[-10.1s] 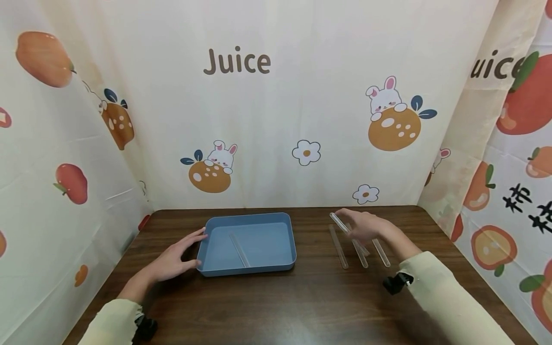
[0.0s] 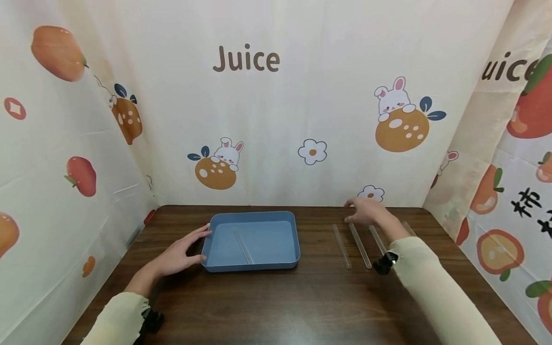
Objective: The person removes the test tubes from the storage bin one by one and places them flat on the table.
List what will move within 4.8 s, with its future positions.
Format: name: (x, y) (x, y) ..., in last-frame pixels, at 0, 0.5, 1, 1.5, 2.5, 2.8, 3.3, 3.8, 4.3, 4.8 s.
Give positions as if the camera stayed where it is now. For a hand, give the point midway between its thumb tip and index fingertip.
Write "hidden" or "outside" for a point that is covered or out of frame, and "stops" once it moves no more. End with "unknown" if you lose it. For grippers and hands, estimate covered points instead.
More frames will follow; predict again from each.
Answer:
clear test tube: (243, 247) (243, 247) (243, 247) (243, 247) (245, 247) (246, 246) (251, 236) (267, 231) (295, 232) (316, 231)
right hand: (347, 216) (309, 215) (277, 221) (251, 232) (239, 246) (238, 244) (244, 233) (261, 228) (288, 227) (312, 227)

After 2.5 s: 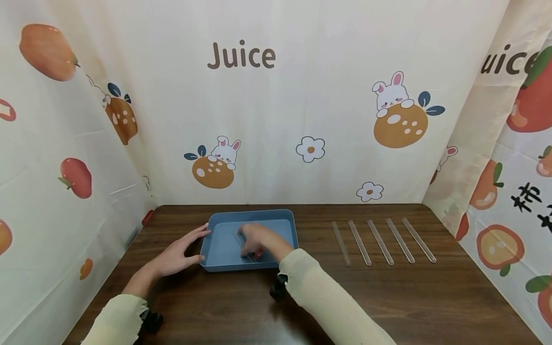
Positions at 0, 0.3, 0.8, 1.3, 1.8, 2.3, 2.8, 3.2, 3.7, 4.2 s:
clear test tube: (244, 246) (245, 245) (249, 235) (266, 230) (293, 231) (315, 229) (317, 240) (315, 243) stops
right hand: (238, 245) (237, 244) (242, 232) (259, 227) (287, 226) (310, 226) (315, 235) stops

